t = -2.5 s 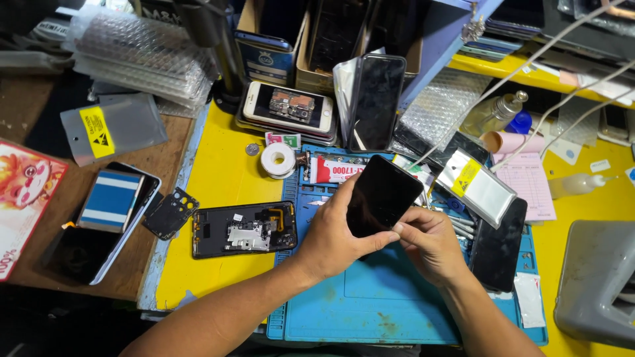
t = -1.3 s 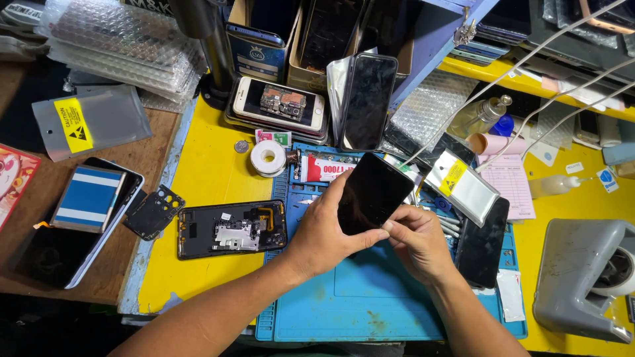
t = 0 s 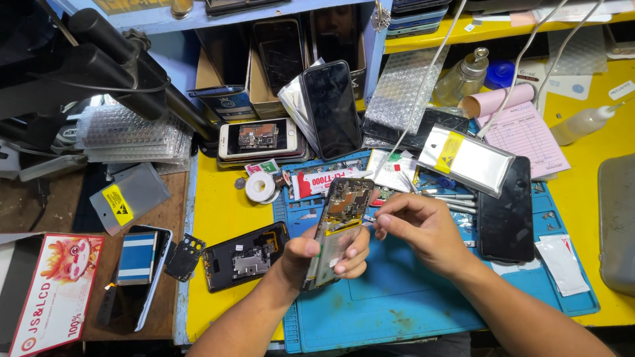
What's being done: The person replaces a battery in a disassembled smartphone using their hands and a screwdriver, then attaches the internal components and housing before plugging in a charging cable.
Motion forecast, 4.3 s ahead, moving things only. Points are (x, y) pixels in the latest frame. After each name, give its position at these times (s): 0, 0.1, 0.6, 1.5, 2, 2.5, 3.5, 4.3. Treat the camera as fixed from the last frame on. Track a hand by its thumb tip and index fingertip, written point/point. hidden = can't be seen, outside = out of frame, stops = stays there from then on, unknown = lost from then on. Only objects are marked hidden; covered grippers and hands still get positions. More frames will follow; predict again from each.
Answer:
black smartphone with open back: (339, 228) (345, 228) (352, 213) (345, 232) (349, 210) (345, 211) (327, 183) (287, 160)
left hand: (315, 252)/(356, 237) (338, 254)/(365, 201) (375, 250)/(338, 172) (340, 259)/(374, 188) (373, 242)/(330, 166) (372, 249)/(324, 168) (344, 218)/(347, 199) (306, 167)/(317, 171)
right hand: (380, 220)/(378, 218) (380, 224)/(378, 221) (372, 233)/(371, 227) (366, 262)/(359, 254) (370, 231)/(369, 226) (367, 234)/(368, 230) (398, 185)/(392, 179) (403, 176)/(401, 164)

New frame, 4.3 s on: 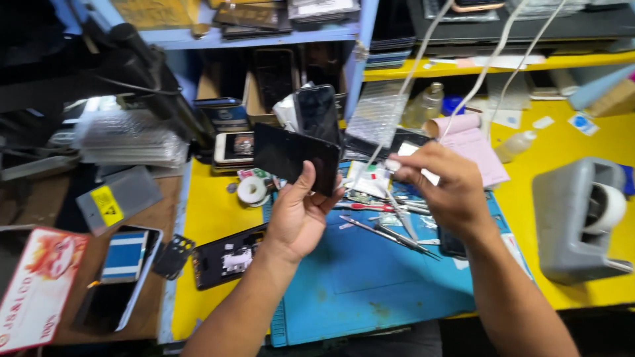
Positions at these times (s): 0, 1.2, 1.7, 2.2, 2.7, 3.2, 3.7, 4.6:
black smartphone with open back: (296, 159) (285, 157) (286, 173) (291, 168) (290, 167) (302, 171) (303, 173) (321, 186)
white charging cable: (478, 84) (486, 75) (545, 13) (547, 42) (518, 28) (509, 54) (499, 74) (488, 99)
left hand: (311, 166)/(320, 169) (318, 166)/(320, 172) (317, 177)/(320, 170) (319, 176)/(323, 173) (320, 173)/(313, 185) (332, 177)/(329, 195) (334, 180)/(324, 206) (350, 194)/(351, 198)
right hand: (394, 172)/(393, 161) (349, 191)/(348, 178) (467, 117)/(489, 95) outside (393, 154)/(388, 144) (365, 187)/(365, 180) (366, 191)/(365, 184) (354, 203)/(363, 202)

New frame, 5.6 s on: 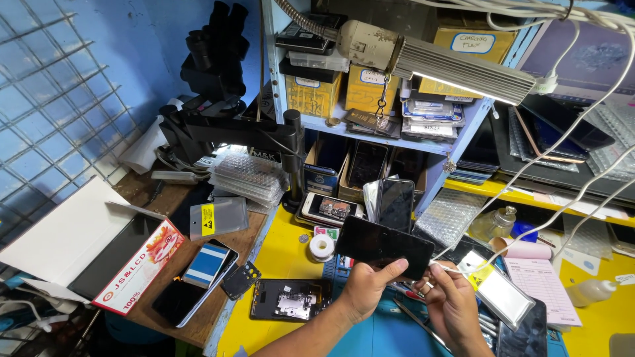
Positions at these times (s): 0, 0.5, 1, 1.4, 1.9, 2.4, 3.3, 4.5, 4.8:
black smartphone with open back: (384, 248) (384, 247) (382, 247) (383, 248) (402, 291) (419, 342) (382, 257) (372, 250) (372, 253)
white charging cable: (556, 215) (558, 217) (556, 221) (551, 226) (555, 216) (512, 214) (525, 244) (537, 238) (542, 231)
left hand: (406, 263)/(410, 266) (404, 260)/(412, 266) (404, 260)/(405, 275) (404, 263)/(410, 266) (415, 292)/(425, 273) (422, 304)/(440, 299) (402, 270)/(388, 286) (391, 265)/(364, 294) (392, 263)/(388, 279)
right hand: (434, 266)/(431, 269) (433, 267)/(429, 270) (430, 267)/(428, 271) (432, 269)/(430, 274) (450, 272)/(430, 270) (448, 284)/(432, 278) (440, 271)/(432, 276) (425, 276)/(416, 280) (425, 275)/(415, 275)

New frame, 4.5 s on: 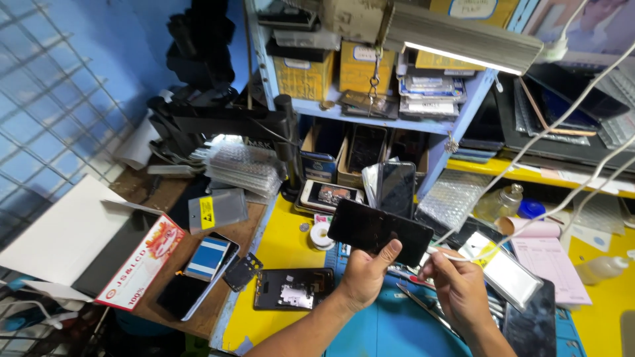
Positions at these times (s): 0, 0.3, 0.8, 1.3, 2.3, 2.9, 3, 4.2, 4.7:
black smartphone with open back: (380, 232) (380, 235) (379, 229) (381, 239) (421, 323) (422, 325) (423, 327) (376, 242) (376, 242)
white charging cable: (556, 211) (561, 205) (557, 196) (537, 204) (468, 196) (483, 197) (489, 200) (551, 221) (543, 226)
left hand: (400, 246)/(373, 276) (401, 244)/(397, 261) (400, 242)/(383, 264) (403, 249)/(389, 254) (431, 301)/(453, 298) (432, 306)/(452, 305) (435, 306)/(454, 306) (396, 247)/(396, 246) (397, 251)/(378, 279)
right hand: (436, 256)/(426, 260) (435, 256)/(425, 256) (428, 253)/(421, 253) (444, 255)/(430, 253) (454, 292)/(420, 263) (471, 298)/(418, 264) (476, 298)/(418, 265) (432, 263)/(425, 264) (436, 265)/(429, 269)

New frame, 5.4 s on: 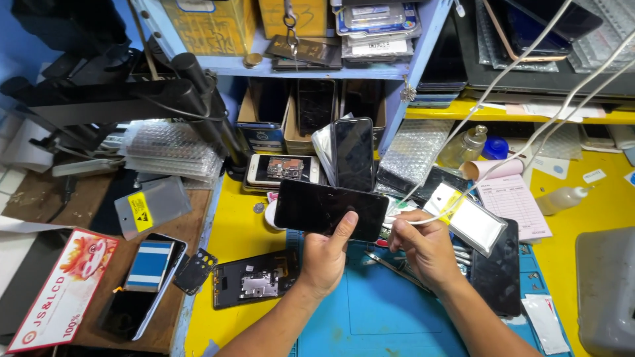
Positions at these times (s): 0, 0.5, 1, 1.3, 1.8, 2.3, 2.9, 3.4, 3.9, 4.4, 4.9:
black smartphone with open back: (330, 210) (327, 217) (328, 220) (316, 213) (317, 214) (310, 206) (318, 198) (322, 203) (342, 204) (342, 206) (343, 221)
white charging cable: (531, 142) (544, 157) (536, 176) (547, 166) (503, 173) (533, 149) stops
left hand: (354, 218)/(352, 237) (357, 224)/(350, 200) (358, 227)/(351, 205) (350, 223)/(346, 204) (349, 227)/(342, 206) (339, 213)/(334, 195) (347, 209)/(345, 202) (353, 210)/(338, 235) (367, 211)/(361, 236) (369, 214)/(360, 238) (373, 230)/(374, 240)
right hand: (397, 222)/(392, 225) (394, 233)/(391, 234) (399, 236)/(396, 237) (394, 232)/(392, 229) (392, 225)/(388, 221) (406, 255)/(383, 272) outside (390, 226)/(392, 211) (401, 227)/(400, 218) (404, 231)/(402, 223) (405, 239)/(405, 235)

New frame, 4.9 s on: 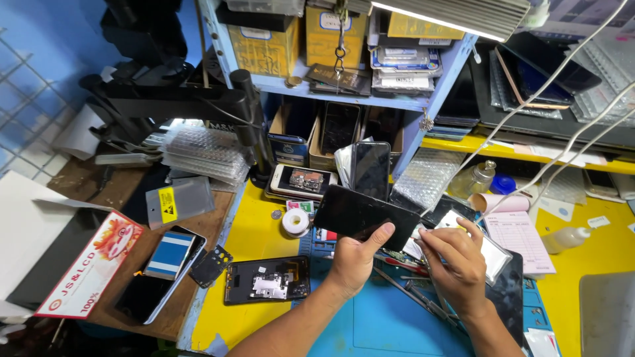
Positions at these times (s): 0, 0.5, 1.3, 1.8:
left hand: (392, 228)/(392, 237) (391, 231)/(386, 249) (392, 232)/(396, 237) (391, 233)/(396, 231)

